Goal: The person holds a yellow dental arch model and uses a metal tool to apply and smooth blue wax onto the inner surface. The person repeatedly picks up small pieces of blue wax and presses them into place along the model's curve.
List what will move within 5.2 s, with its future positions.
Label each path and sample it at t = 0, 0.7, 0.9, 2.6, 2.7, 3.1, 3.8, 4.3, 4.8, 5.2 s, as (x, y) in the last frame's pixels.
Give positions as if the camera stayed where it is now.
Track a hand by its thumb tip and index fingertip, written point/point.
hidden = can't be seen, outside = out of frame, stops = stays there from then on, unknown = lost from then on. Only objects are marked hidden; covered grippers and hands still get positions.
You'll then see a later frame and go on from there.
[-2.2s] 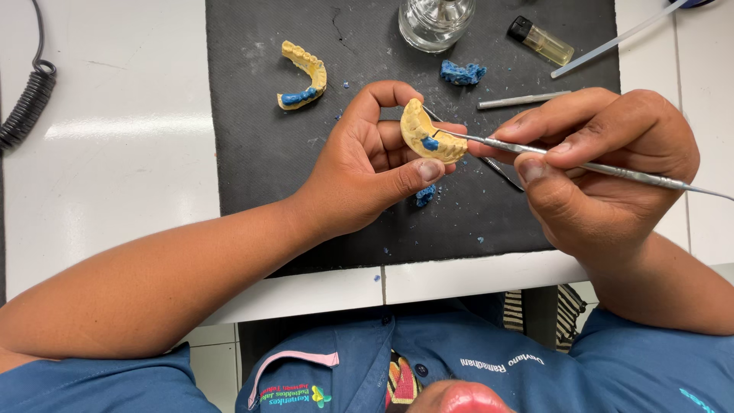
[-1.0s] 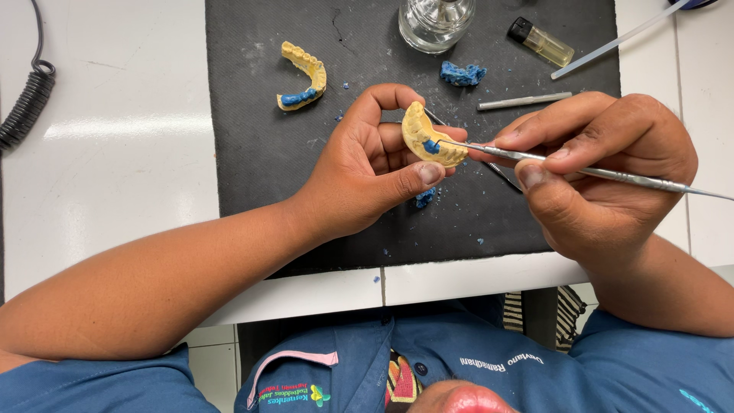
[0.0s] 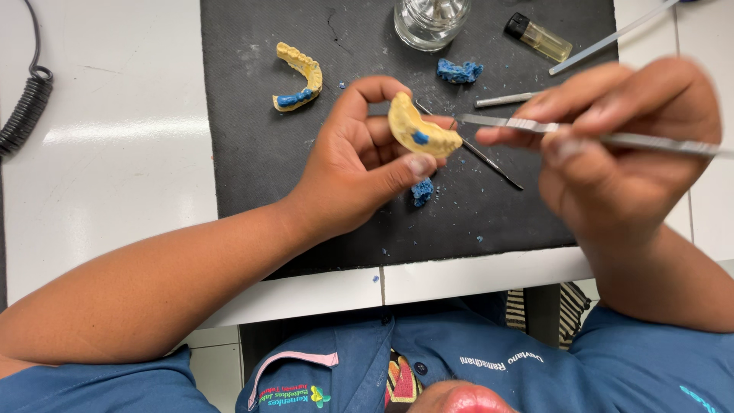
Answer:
yellow dental arch model with small blue wax patch: (417, 131) (406, 119) (408, 118) (408, 133) (407, 134) (415, 135) (418, 141) stops
double-ended metal wax tool with bent tips: (602, 137) (512, 116) (514, 112) (634, 13) (623, 17) (569, 136) (562, 160) (560, 164) stops
left hand: (421, 161)/(405, 99) (416, 145)/(394, 91) (420, 148)/(397, 93) (423, 158)/(391, 106) (423, 159)/(392, 108) (423, 164)/(401, 106) (427, 169)/(403, 113) stops
right hand: (555, 124)/(590, 112) (457, 141)/(466, 137) (455, 139)/(465, 136) outside outside (528, 126)/(563, 98) (511, 146)/(549, 136) (509, 154)/(539, 144) (509, 155)/(536, 150) (509, 157)/(536, 151)

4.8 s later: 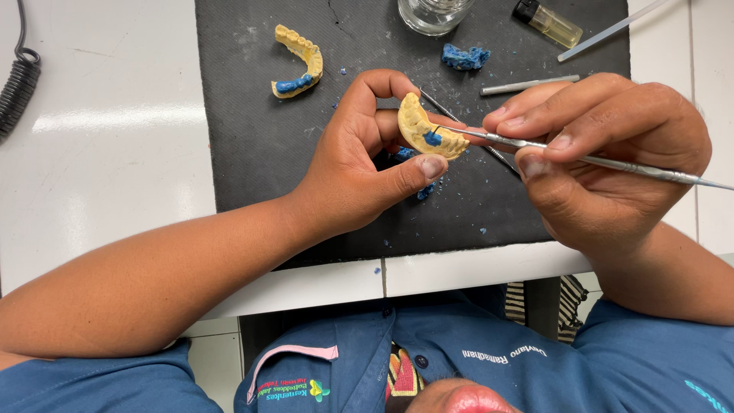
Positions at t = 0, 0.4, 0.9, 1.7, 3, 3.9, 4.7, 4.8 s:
yellow dental arch model with small blue wax patch: (427, 132) (426, 133) (431, 132) (392, 98) (421, 90) (427, 115) (446, 137) (445, 137)
double-ended metal wax tool with bent tips: (585, 158) (587, 159) (611, 160) (548, 111) outside outside (634, 157) (631, 158)
elongated blue wax chunk: (405, 154) (405, 154) (405, 154) (429, 167) (416, 162) stops
left hand: (438, 163)/(411, 104) (435, 165)/(414, 100) (439, 163)/(418, 98) (404, 126)/(372, 65) (435, 125)/(399, 63) (446, 143)/(408, 85) (456, 176)/(426, 102) (452, 176)/(426, 99)
right hand: (529, 146)/(561, 140) (529, 148)/(560, 142) (559, 139)/(593, 133) (482, 130)/(505, 134) outside outside (584, 149)/(631, 138) (581, 150)/(628, 140)

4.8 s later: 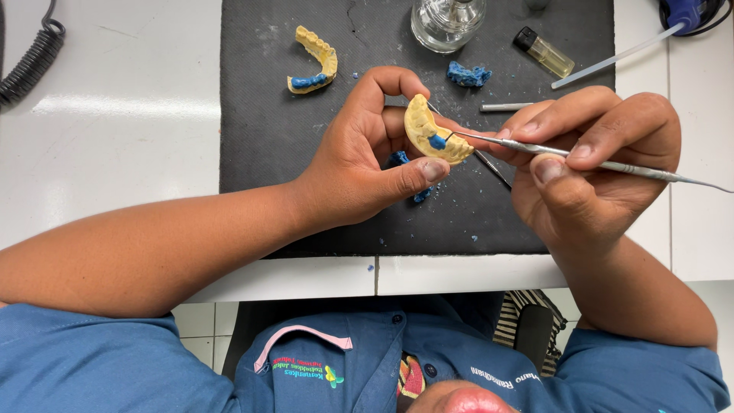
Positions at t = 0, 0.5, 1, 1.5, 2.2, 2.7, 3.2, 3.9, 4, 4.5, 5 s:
yellow dental arch model with small blue wax patch: (434, 135) (432, 139) (435, 140) (437, 142) (414, 108) (425, 126) (420, 129) (426, 128) (426, 128) (430, 124) (431, 131)
double-ended metal wax tool with bent tips: (589, 161) (590, 168) (591, 169) (594, 169) (530, 105) (513, 103) (575, 58) (601, 21) (602, 21) (602, 131) (582, 152)
left hand: (437, 171)/(420, 100) (436, 174)/(419, 108) (439, 177)/(421, 110) (442, 182)/(423, 114) (420, 139)/(394, 81) (431, 160)/(409, 99) (427, 160)/(402, 103) (434, 161)/(409, 100) (433, 159)/(409, 100) (435, 161)/(411, 97) (435, 167)/(417, 100)
right hand: (549, 152)/(587, 145) (547, 161)/(586, 153) (545, 161)/(584, 154) (547, 160)/(584, 157) (475, 118)/(497, 120) (440, 139)/(466, 130) (537, 56)/(547, 57) outside outside/(531, 1) (570, 121)/(597, 105) (544, 147)/(577, 133)

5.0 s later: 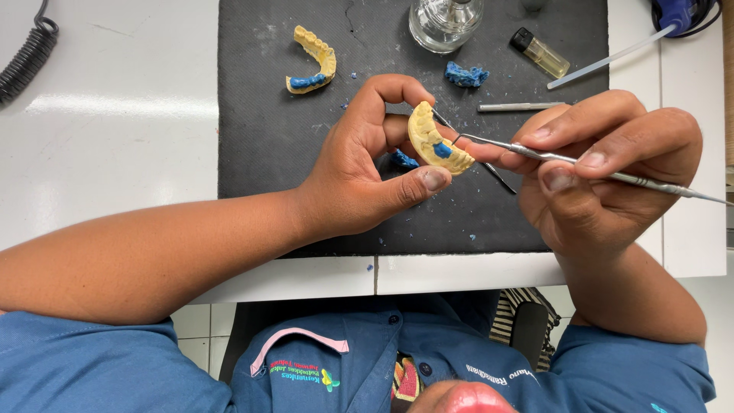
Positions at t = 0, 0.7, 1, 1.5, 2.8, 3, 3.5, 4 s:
double-ended metal wax tool with bent tips: (593, 170) (590, 195) (591, 195) (607, 167) (625, 58) (628, 172) (627, 205) (615, 199)
left hand: (438, 181)/(419, 111) (439, 186)/(423, 116) (438, 187)/(424, 118) (439, 185)/(425, 116) (430, 168)/(416, 104) (434, 176)/(423, 107) (446, 186)/(433, 114) (447, 188)/(432, 120)
right hand: (553, 164)/(588, 150) (536, 181)/(576, 176) (537, 182)/(583, 177) (574, 154)/(616, 143) (590, 56)/(624, 41) (601, 161)/(643, 141) (559, 183)/(603, 176) (560, 180)/(598, 173)

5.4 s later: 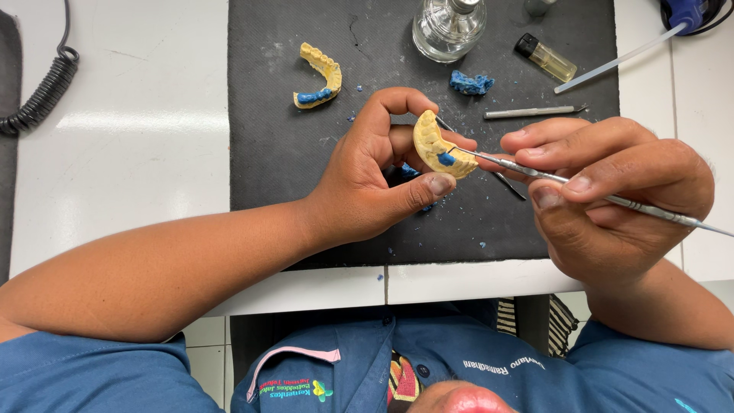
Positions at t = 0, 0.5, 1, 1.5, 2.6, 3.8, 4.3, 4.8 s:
double-ended metal wax tool with bent tips: (596, 193) (596, 195) (595, 198) (594, 198) (601, 124) (584, 46) (609, 37) (606, 138)
right hand: (541, 178)/(576, 176) (537, 181)/(569, 180) (538, 183)/(567, 182) (538, 182)/(566, 181) (552, 126)/(581, 114) (546, 49)/(552, 53) (540, 15)/(541, 24) (594, 136)/(634, 103)

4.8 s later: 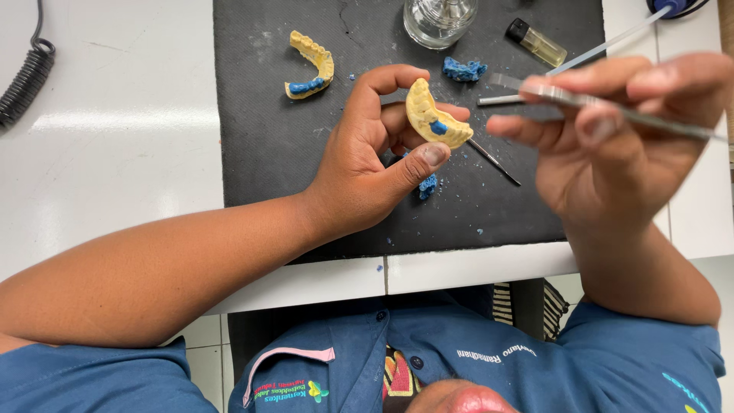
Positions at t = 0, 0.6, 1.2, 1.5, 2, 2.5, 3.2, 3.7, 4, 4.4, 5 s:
yellow dental arch model with small blue wax patch: (434, 118) (437, 119) (437, 121) (438, 122) (439, 124) (439, 123) (425, 111) stops
double-ended metal wax tool with bent tips: (608, 108) (582, 149) (580, 151) (580, 153) (585, 157) (595, 152) (529, 129) (534, 136) (598, 103) (676, 44) (651, 42)
left hand: (438, 152)/(420, 90) (440, 151)/(424, 94) (441, 155)/(423, 98) (441, 157)/(424, 99) (442, 159)/(425, 101) (441, 154)/(423, 97) (431, 141)/(411, 85) (429, 140)/(407, 88) stops
right hand: (596, 106)/(637, 70) (547, 141)/(579, 117) (545, 138)/(581, 120) (542, 143)/(572, 127) (550, 145)/(579, 130) (574, 138)/(610, 114) (481, 156)/(486, 150) (478, 162)/(483, 158) (538, 117)/(548, 111) (570, 12)/(555, 25) (555, 3)/(543, 9)

